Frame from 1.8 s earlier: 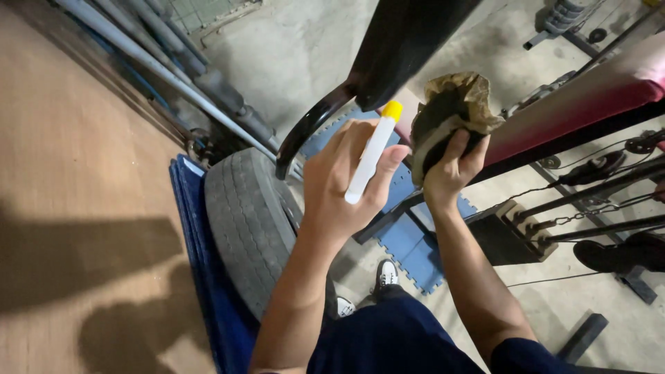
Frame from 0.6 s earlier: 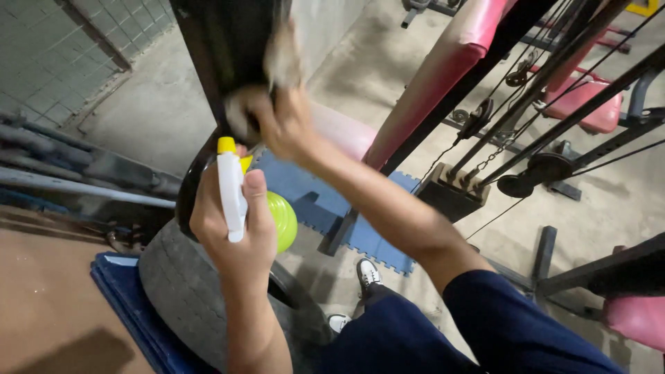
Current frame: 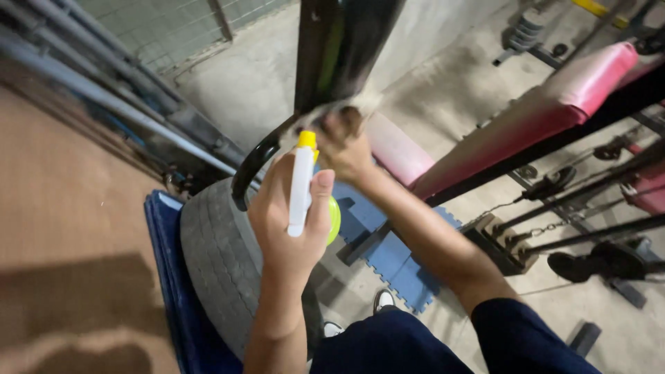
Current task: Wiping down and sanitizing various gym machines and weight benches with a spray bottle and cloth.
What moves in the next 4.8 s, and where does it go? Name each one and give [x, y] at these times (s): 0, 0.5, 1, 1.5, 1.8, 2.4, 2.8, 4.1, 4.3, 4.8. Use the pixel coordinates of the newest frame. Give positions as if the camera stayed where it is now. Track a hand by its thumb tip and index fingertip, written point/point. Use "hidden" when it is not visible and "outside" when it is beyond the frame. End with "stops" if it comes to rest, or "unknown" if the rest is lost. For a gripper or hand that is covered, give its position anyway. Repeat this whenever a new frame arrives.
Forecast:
green spray bottle with white and yellow sprayer: [308, 197] [342, 187] [350, 190] [362, 194] [358, 199] [441, 222] [571, 295] outside outside outside
dark and beige cleaning cloth: [335, 116] [359, 103] [380, 49] [369, 81] [350, 98] [469, 173] outside outside outside outside
left hand: [329, 169]/[312, 159] [367, 157]/[343, 145] [365, 163]/[343, 155] [377, 164]/[354, 156] [373, 171]/[357, 156] [474, 206]/[460, 192] [622, 296]/[599, 270] outside outside outside
right hand: [315, 148]/[308, 130] [343, 122]/[344, 111] [365, 63]/[369, 35] [358, 104]/[353, 84] [342, 116]/[344, 100] [485, 176]/[488, 162] outside outside outside outside

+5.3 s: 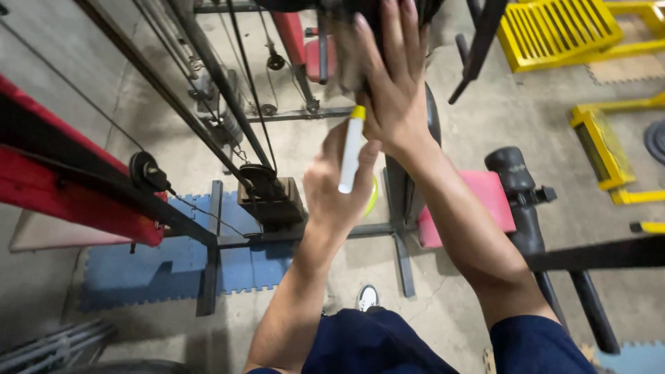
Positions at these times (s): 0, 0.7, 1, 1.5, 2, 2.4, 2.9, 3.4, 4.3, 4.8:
green spray bottle with white and yellow sprayer: [353, 161] [334, 156] [327, 155] [332, 173] [343, 195] [344, 191] [351, 203] [370, 213] [377, 247] [364, 252]
dark and beige cleaning cloth: [372, 36] outside [395, 124] [399, 109] [389, 171] [383, 180] [381, 182] [385, 200] [434, 218] [378, 181]
left hand: [376, 142]/[357, 118] [357, 139]/[338, 113] [349, 140]/[332, 116] [352, 156]/[345, 142] [360, 185]/[355, 174] [359, 184]/[355, 173] [366, 196]/[359, 187] [380, 206]/[371, 197] [386, 239]/[380, 241] [373, 243]/[368, 234]
right hand: [365, 81]/[366, 23] [352, 40]/outside [353, 144]/[377, 116] [371, 135]/[383, 108] [380, 174]/[397, 162] [374, 184]/[389, 171] [384, 177]/[386, 182] [390, 196]/[382, 201] [422, 238]/[430, 222] [385, 198]/[372, 182]

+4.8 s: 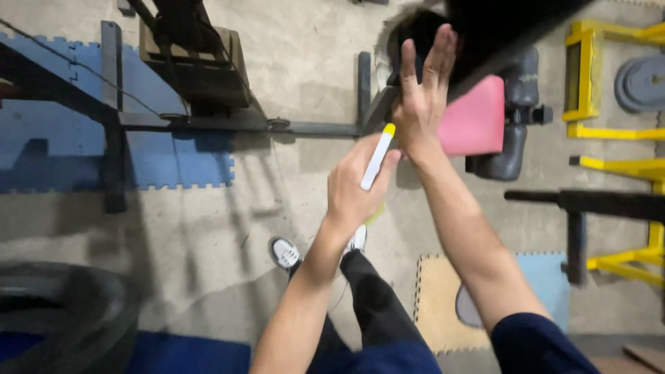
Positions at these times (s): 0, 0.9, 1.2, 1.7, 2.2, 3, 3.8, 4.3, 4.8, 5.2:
green spray bottle with white and yellow sprayer: [376, 164] [354, 173] [359, 171] [357, 170] [359, 167] [361, 170] [366, 183] [401, 178] stops
dark and beige cleaning cloth: [412, 44] [382, 81] [371, 116] [379, 106] [378, 118] [378, 134] [365, 145] [413, 184] [421, 114] [409, 145]
left hand: [397, 152]/[386, 136] [365, 167]/[359, 155] [369, 167]/[364, 154] [367, 168]/[361, 154] [369, 164]/[365, 157] [370, 167]/[366, 161] [375, 178]/[370, 171] [412, 173]/[405, 166] [417, 181]/[408, 170] [415, 178]/[406, 169]
right hand: [410, 80]/[407, 43] [387, 97]/[399, 75] [371, 128]/[378, 111] [373, 115]/[386, 104] [365, 127]/[379, 116] [382, 131]/[378, 130] [371, 145]/[371, 145] [413, 190]/[414, 186] [415, 128]/[415, 104] [404, 164]/[396, 147]

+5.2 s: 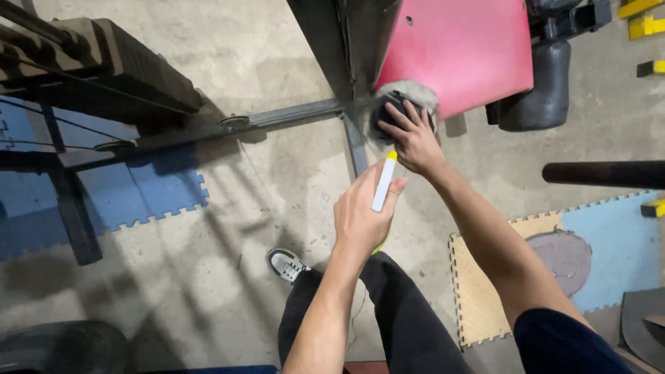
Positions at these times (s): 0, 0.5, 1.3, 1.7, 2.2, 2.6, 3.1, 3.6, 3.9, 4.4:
green spray bottle with white and yellow sprayer: [383, 188] [373, 222] hidden hidden hidden hidden hidden outside outside outside
dark and beige cleaning cloth: [402, 111] [411, 66] [381, 23] hidden outside outside [609, 292] outside outside [643, 219]
left hand: [405, 178]/[390, 160] [403, 209]/[381, 177] unknown
right hand: [401, 141]/[383, 119] [411, 89]/[402, 78] [385, 47]/[360, 31] unknown

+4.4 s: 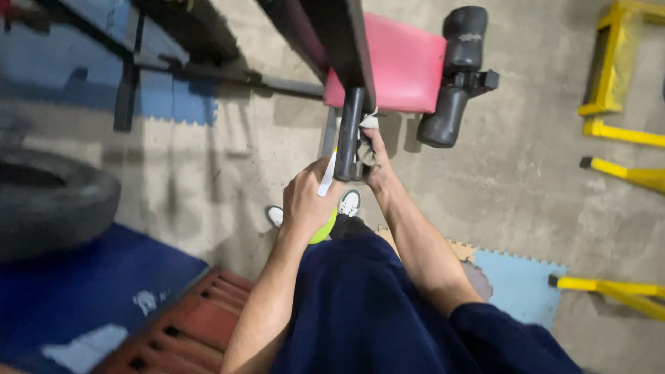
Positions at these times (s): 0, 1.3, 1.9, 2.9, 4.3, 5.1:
green spray bottle with white and yellow sprayer: [326, 192] [342, 261] [363, 232] [421, 160] [349, 156] [345, 145]
dark and beige cleaning cloth: [367, 140] [403, 150] [335, 155] [413, 70] outside outside
left hand: [341, 171]/[338, 165] [357, 237]/[345, 232] [364, 204]/[344, 196] [428, 128]/[406, 125] [367, 104]/[333, 67] [377, 96]/[325, 33]
right hand: [365, 128]/[351, 129] [397, 173]/[407, 133] [318, 164]/[337, 142] [417, 87]/[406, 65] outside outside

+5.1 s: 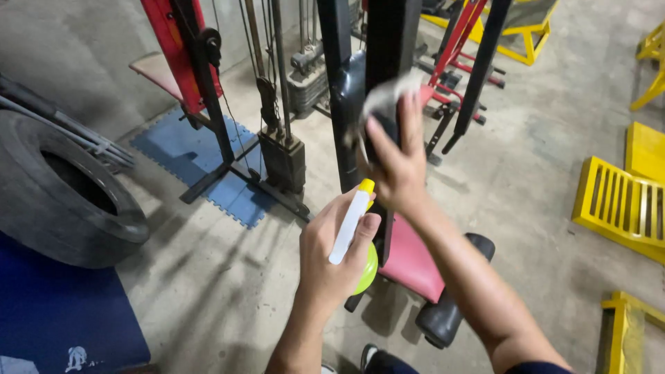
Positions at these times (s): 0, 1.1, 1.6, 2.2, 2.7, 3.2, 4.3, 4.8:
green spray bottle with white and yellow sprayer: [355, 235] [444, 178] [428, 146] [414, 170] [413, 160] [406, 140] [403, 127] [399, 103]
dark and beige cleaning cloth: [387, 109] [369, 203] [415, 171] [404, 171] [394, 111] [340, 110] [360, 70] [339, 37]
left hand: [377, 214]/[366, 189] [448, 160]/[438, 152] [431, 123]/[420, 126] [416, 150]/[408, 147] [414, 141]/[398, 139] [409, 121]/[386, 119] [406, 108]/[383, 110] [404, 83]/[384, 82]
right hand: [364, 151]/[368, 122] [396, 220]/[389, 221] [425, 161]/[410, 164] [415, 167]/[404, 172] [402, 104]/[391, 105] [338, 138]/[328, 121] [353, 80]/[349, 56] [333, 53]/[339, 17]

